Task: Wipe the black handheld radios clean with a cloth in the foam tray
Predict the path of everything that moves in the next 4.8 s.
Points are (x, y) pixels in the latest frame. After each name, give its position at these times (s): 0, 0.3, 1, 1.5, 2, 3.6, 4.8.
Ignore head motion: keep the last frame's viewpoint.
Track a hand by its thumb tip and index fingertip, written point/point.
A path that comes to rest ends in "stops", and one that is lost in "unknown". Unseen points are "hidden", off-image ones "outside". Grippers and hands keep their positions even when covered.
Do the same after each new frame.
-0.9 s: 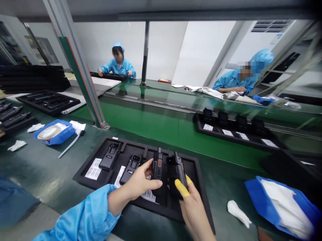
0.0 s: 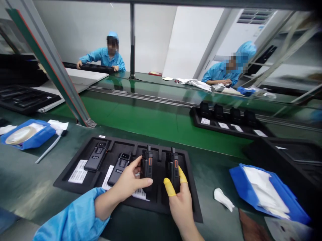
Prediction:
black handheld radio: (97, 155) (97, 155) (97, 155) (97, 155) (97, 155) (97, 155) (88, 154)
black handheld radio: (147, 169) (145, 168) (141, 167) (138, 173) (137, 170) (153, 154) (141, 156)
black handheld radio: (174, 170) (173, 171) (176, 178) (181, 181) (182, 179) (174, 159) (169, 163)
left hand: (153, 181)/(144, 156) (152, 182)/(144, 156) (135, 159)/(143, 162) (126, 156)/(151, 174) (125, 155)/(149, 171) (156, 160)/(153, 141) (78, 154)/(89, 159)
right hand: (167, 178)/(177, 165) (172, 179)/(181, 167) (179, 178)/(175, 175) (181, 187)/(180, 192) (182, 178)/(174, 183) (174, 161)/(176, 154) (114, 181)/(127, 174)

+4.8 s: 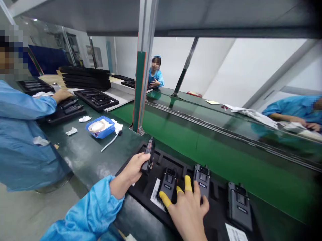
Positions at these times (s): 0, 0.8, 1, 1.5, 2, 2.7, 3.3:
black handheld radio: (148, 156) (154, 159) (157, 159) (150, 158) (150, 155) (157, 166) (160, 167)
black handheld radio: (168, 185) (177, 176) (179, 177) (184, 183) (193, 171) (180, 179) (181, 178)
left hand: (152, 154)/(153, 161) (161, 170)/(158, 157) (164, 176)/(161, 156) (148, 151)/(155, 160) (146, 150)/(154, 149) (159, 177)/(154, 148) (162, 184)/(157, 150)
right hand: (165, 192)/(177, 191) (173, 184)/(179, 173) (174, 184)/(181, 175) (183, 185)/(187, 175) (195, 170)/(196, 170) (187, 172)/(180, 177) (188, 172)/(180, 176)

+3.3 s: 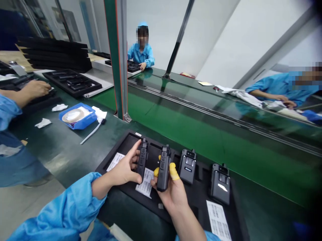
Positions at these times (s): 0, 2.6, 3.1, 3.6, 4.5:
black handheld radio: (142, 159) hidden hidden (195, 216) (176, 203)
black handheld radio: (164, 169) (165, 151) stops
small white wiping cloth: hidden outside outside (253, 238) (172, 218)
right hand: (171, 163)/(163, 166) outside unknown

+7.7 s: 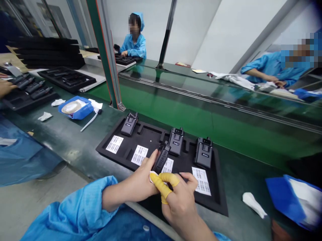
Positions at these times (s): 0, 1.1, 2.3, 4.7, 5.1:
black handheld radio: (130, 124) (130, 124) (130, 124) (130, 136) (129, 139)
black handheld radio: (161, 159) (158, 154) (154, 131) stops
small white wiping cloth: (152, 176) (180, 174) hidden (170, 138) (132, 133)
left hand: (162, 188)/(156, 150) (158, 173)/(153, 144) (148, 137)/(143, 131) (128, 146)/(134, 129) (127, 149)/(136, 133)
right hand: (170, 184)/(154, 171) (185, 183)/(180, 174) unknown

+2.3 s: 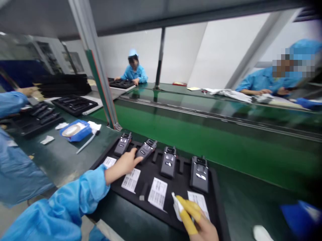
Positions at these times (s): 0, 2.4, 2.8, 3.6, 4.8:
black handheld radio: (123, 144) (118, 157) (118, 160) (116, 159) (116, 158)
small white wiping cloth: hidden (156, 160) (121, 154) (116, 154) (119, 150)
left hand: (140, 157)/(137, 150) (118, 167)/(123, 150) (117, 170)/(125, 154) stops

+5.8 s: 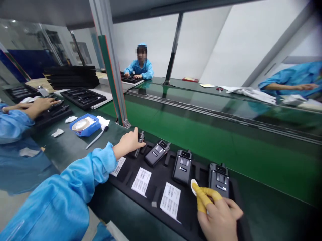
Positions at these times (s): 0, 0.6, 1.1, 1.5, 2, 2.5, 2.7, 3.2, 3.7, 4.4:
black handheld radio: (157, 153) (162, 150) (158, 181) (154, 183) (154, 185) (153, 184) (155, 183) (154, 184) (154, 186) (166, 147)
small white wiping cloth: (194, 187) (192, 187) (173, 180) (159, 173) (157, 178) (157, 177) (159, 182) (160, 170) (159, 172) (236, 198)
left hand: (143, 144)/(136, 129) (164, 160)/(161, 150) (152, 196)/(167, 174) (155, 194)/(164, 172) (151, 196)/(165, 176) (151, 194)/(165, 175) (150, 195)/(164, 175) (153, 194)/(165, 175) (153, 195)/(166, 178) (171, 154)/(161, 133)
right hand: (206, 200)/(198, 200) (205, 203)/(196, 199) (188, 196)/(175, 189) (169, 188)/(160, 186) (174, 192)/(160, 190) (174, 191)/(161, 190) (177, 193)/(161, 186) (170, 185)/(161, 182) (171, 188)/(161, 183) (251, 214)/(242, 214)

